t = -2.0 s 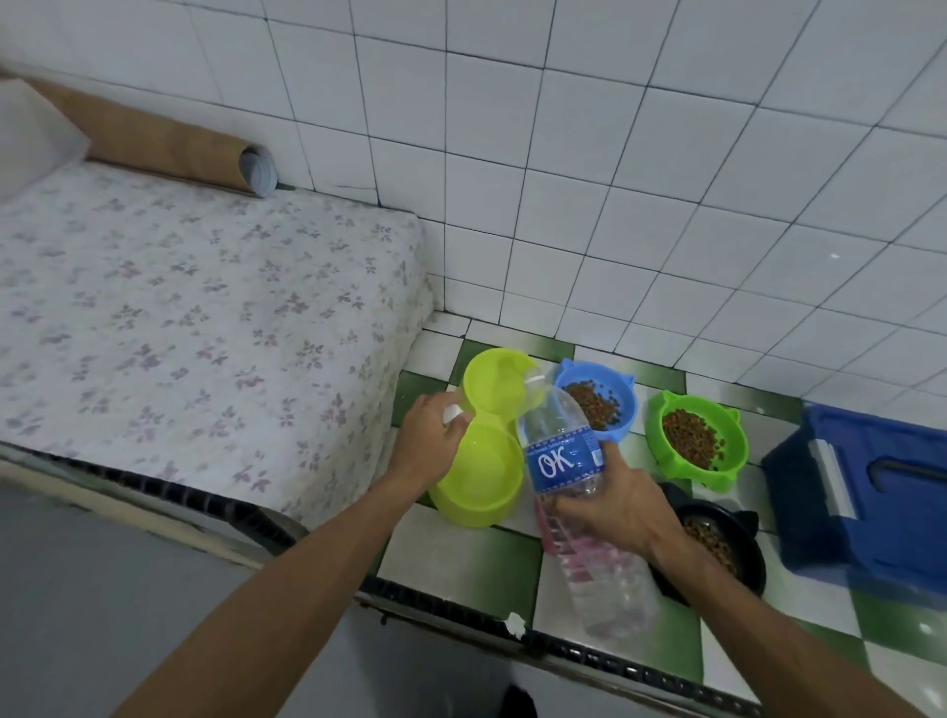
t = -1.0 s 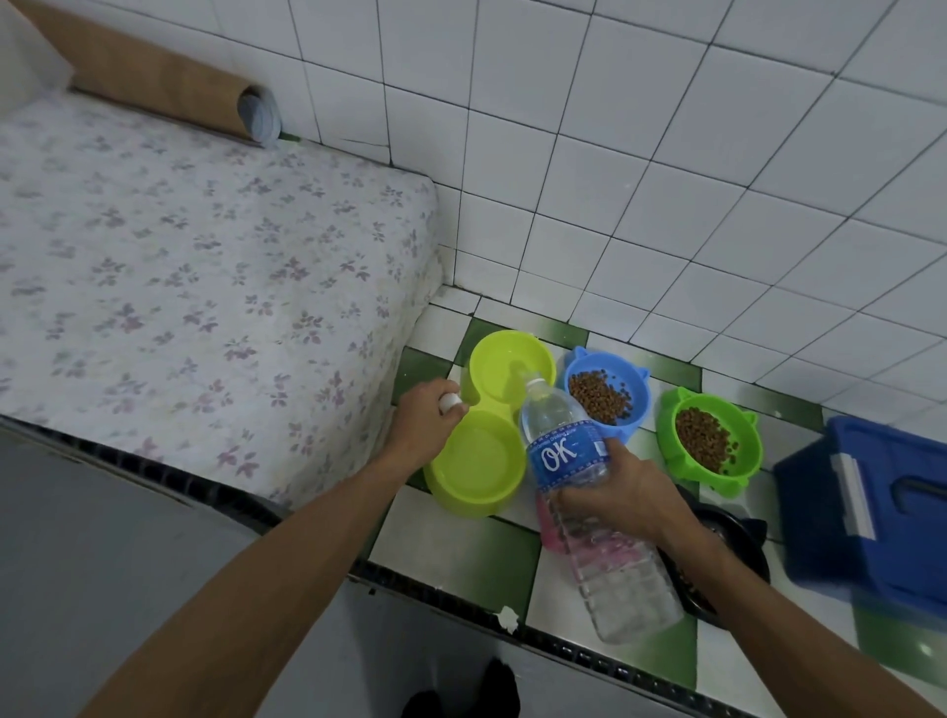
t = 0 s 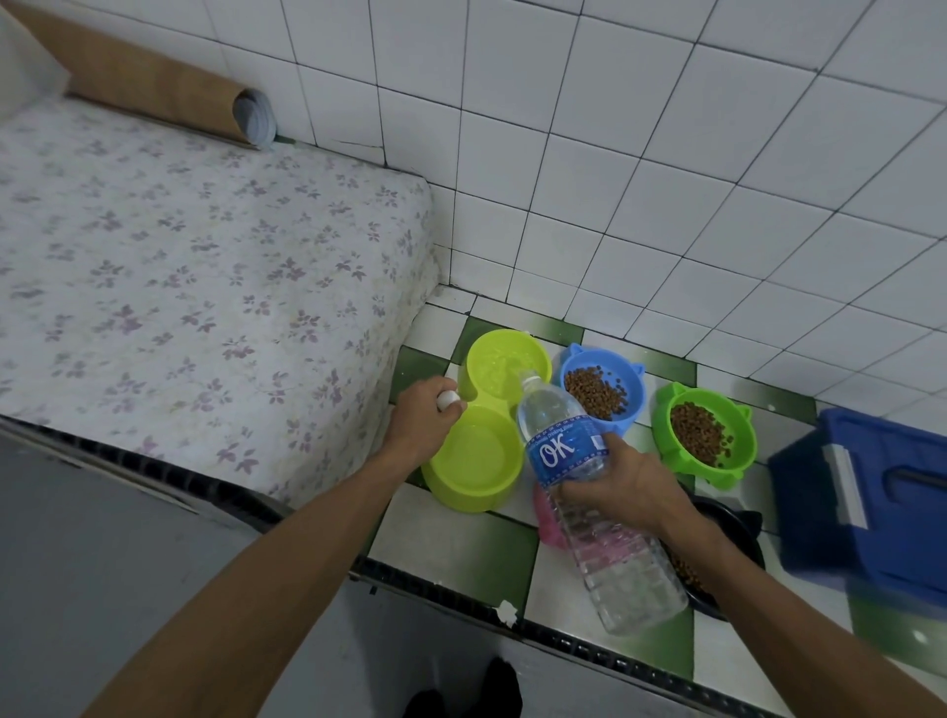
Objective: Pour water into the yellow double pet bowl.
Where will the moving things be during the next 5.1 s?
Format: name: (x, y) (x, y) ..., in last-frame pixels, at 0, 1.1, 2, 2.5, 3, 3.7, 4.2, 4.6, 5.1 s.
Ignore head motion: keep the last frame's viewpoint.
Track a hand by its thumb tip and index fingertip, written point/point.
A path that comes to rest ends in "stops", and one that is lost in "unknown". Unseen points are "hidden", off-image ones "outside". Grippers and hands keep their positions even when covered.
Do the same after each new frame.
clear water bottle with blue OK label: (596, 500) (590, 587) (598, 638) (599, 635) (599, 630) (561, 562) (566, 519) stops
white bottle cap: (448, 400) (437, 429) (427, 451) (424, 453) (428, 449) (472, 405) (534, 348) (560, 352) (575, 364)
left hand: (464, 401)/(456, 394) (450, 436)/(447, 415) (441, 457)/(434, 434) (440, 457)/(432, 433) (444, 455)/(435, 433) (490, 410)/(485, 388) (561, 348)/(550, 324) (584, 351)/(570, 329) (581, 344)/(600, 347)
right hand: (554, 485)/(581, 440) (546, 575)/(573, 499) (545, 622)/(574, 557) (548, 620)/(573, 559) (551, 615)/(577, 556) (526, 570)/(565, 486) (527, 540)/(580, 455) (527, 538)/(586, 456) (529, 540)/(591, 458)

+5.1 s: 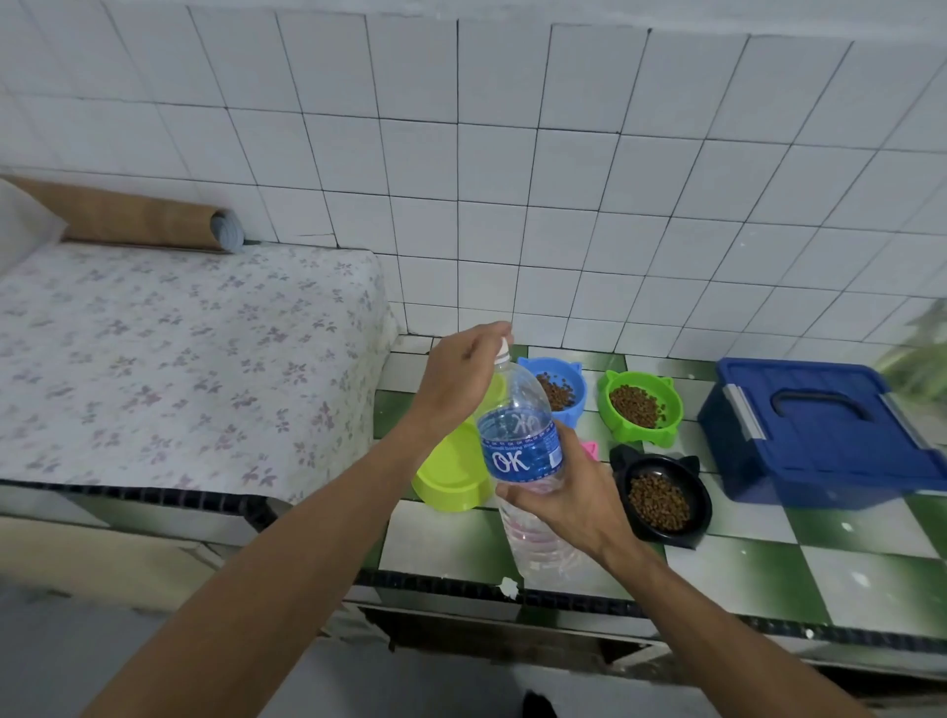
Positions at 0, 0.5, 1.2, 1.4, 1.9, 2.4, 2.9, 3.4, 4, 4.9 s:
clear water bottle with blue OK label: (527, 466) (545, 468) (548, 486) (555, 488) (604, 510) (721, 528) outside outside outside outside
white bottle cap: (502, 348) (516, 343) (531, 359) (558, 366) (618, 384) (804, 428) outside outside outside outside
left hand: (500, 331)/(517, 334) (538, 328)/(529, 325) (561, 348)/(535, 334) (574, 365)/(571, 346) (645, 381)/(632, 361) (807, 432)/(765, 402) outside outside outside (814, 428)/(760, 400)
right hand: (499, 487)/(534, 419) (516, 485)/(555, 420) (516, 498)/(563, 431) (528, 514)/(567, 447) (574, 530)/(617, 462) (687, 553)/(733, 497) outside outside outside (934, 444)/(941, 423)

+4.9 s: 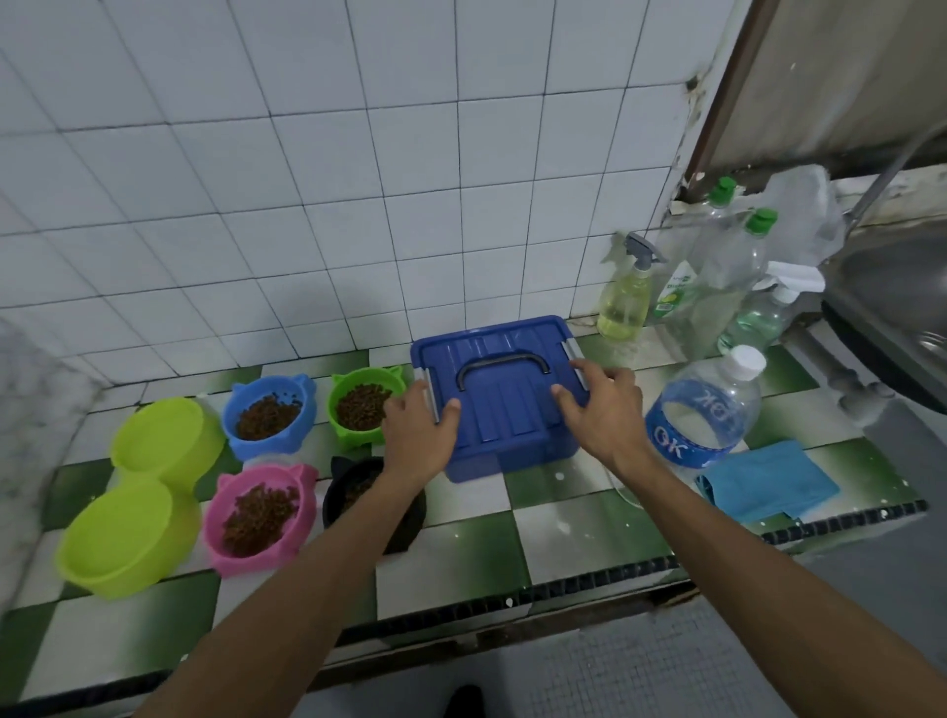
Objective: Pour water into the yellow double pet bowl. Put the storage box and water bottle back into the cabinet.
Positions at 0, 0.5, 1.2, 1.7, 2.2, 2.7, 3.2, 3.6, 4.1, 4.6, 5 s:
blue storage box with handle: (500, 394) (498, 391) (490, 375) (457, 533) outside outside outside (320, 679) (333, 622) (332, 629) (324, 653)
left hand: (454, 400)/(420, 379) (450, 381)/(418, 375) (435, 362)/(403, 358) (385, 537)/(324, 492) outside outside outside (285, 677)/(272, 649) (301, 625)/(291, 605) (309, 624)/(301, 604) (344, 694)/(348, 673)
right hand: (557, 387)/(573, 362) (544, 369)/(578, 355) (542, 359)/(590, 336) (532, 524)/(567, 471) outside/(483, 715) outside outside/(358, 715) (353, 669)/(371, 636) (364, 614)/(375, 590) (362, 621)/(371, 598) (366, 682)/(363, 684)

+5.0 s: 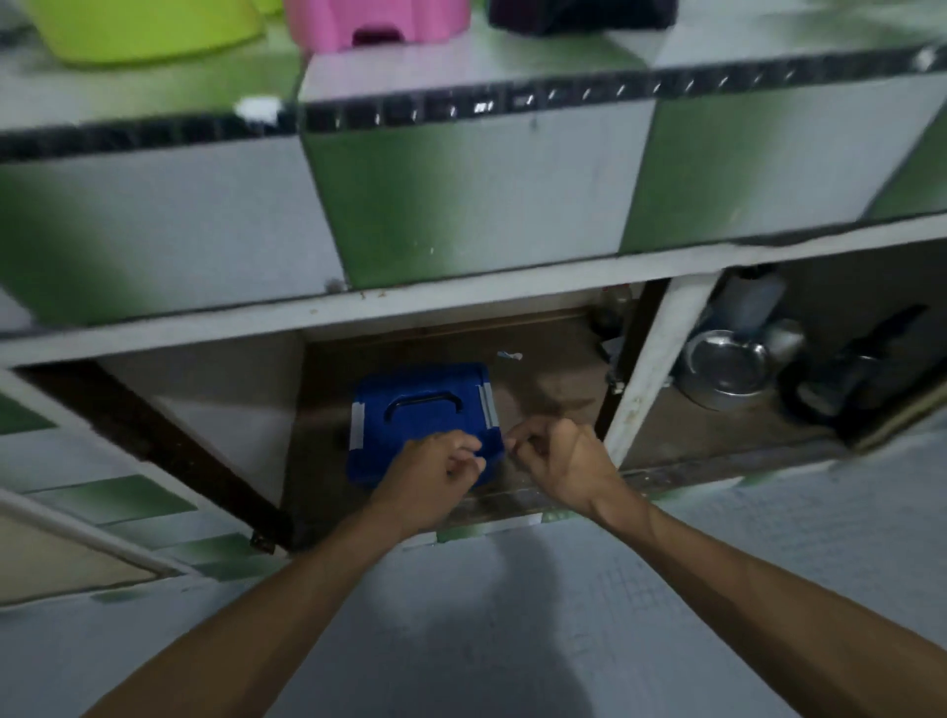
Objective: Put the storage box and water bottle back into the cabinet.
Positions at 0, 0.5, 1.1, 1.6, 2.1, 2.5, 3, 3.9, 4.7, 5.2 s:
clear water bottle with blue OK label: outside outside outside outside outside outside outside outside (581, 435) (554, 419)
white bottle cap: outside outside outside outside outside outside outside hidden (590, 360) (562, 361)
left hand: (482, 457)/(481, 439) (944, 127)/(902, 158) unknown
right hand: (516, 443)/(509, 449) outside unknown

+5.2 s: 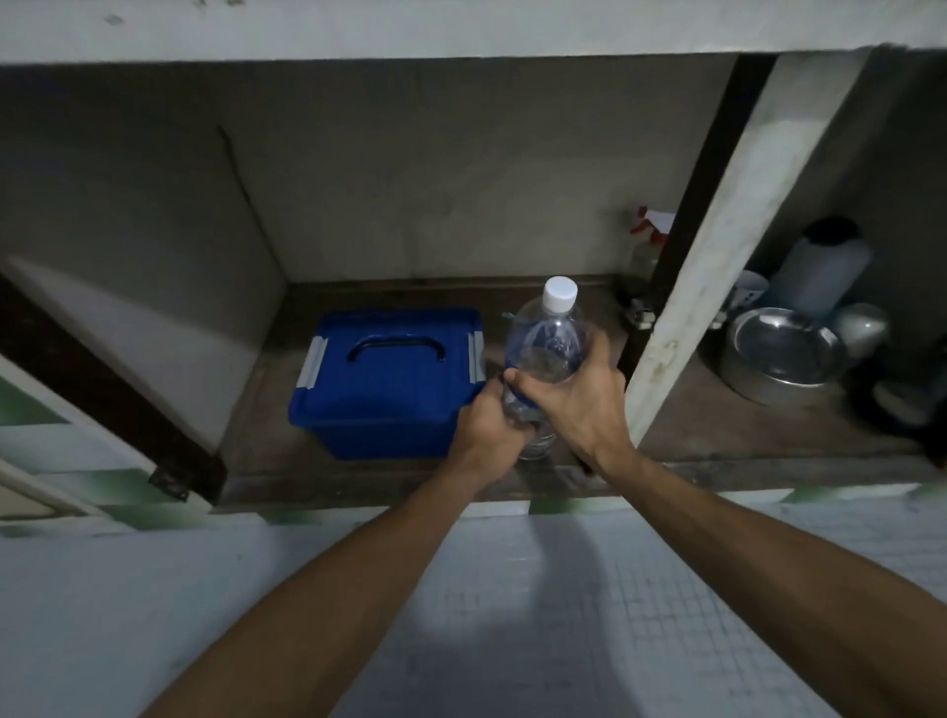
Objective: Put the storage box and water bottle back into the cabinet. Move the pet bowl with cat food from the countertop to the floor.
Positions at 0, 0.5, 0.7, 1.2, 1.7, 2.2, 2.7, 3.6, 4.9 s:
clear water bottle with blue OK label: (543, 369) (538, 349) (540, 353) (542, 313) stops
white bottle cap: (559, 293) (552, 266) (552, 270) (558, 237) hidden hidden hidden hidden hidden
left hand: (550, 425)/(532, 386) (542, 413)/(527, 359) (540, 407)/(531, 367) (515, 384)/(533, 375) unknown
right hand: (507, 375)/(573, 322) (507, 348)/(559, 308) (509, 355)/(558, 318) (540, 330)/(540, 344) unknown

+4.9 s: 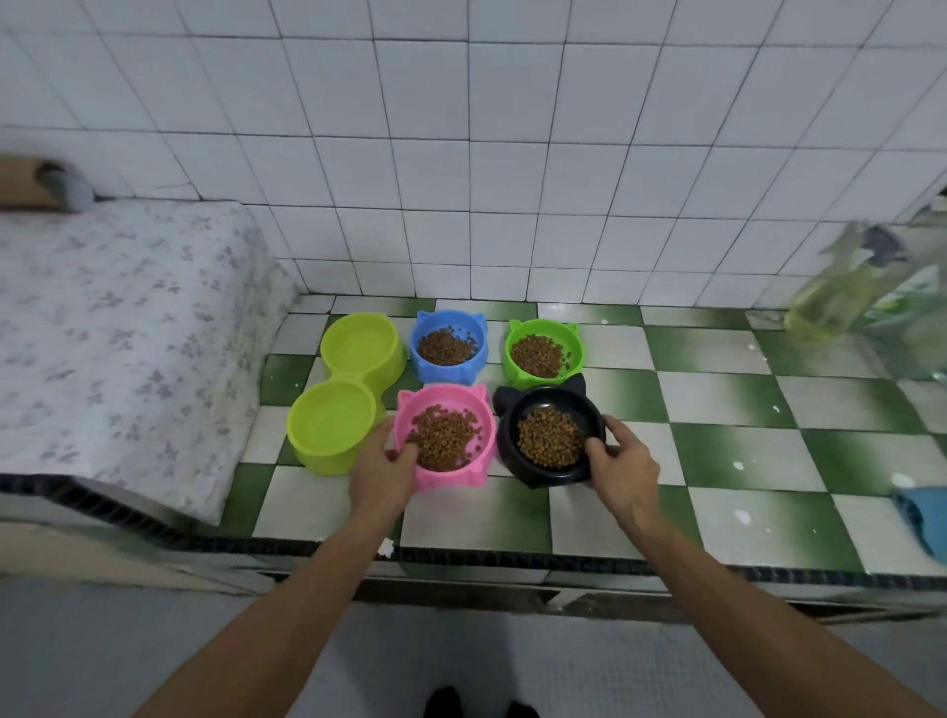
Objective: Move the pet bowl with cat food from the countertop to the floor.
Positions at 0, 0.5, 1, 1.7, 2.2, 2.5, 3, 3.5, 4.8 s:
pink cat-ear bowl of kibble: (444, 435) (340, 474) outside outside outside outside outside outside outside
black cat-ear bowl of kibble: (549, 434) (464, 429) (249, 554) outside outside outside outside outside outside
left hand: (416, 446)/(406, 415) (301, 500)/(280, 477) outside outside outside outside outside outside outside
right hand: (589, 439)/(599, 418) (503, 434)/(507, 404) (266, 574)/(272, 527) outside outside outside outside outside outside

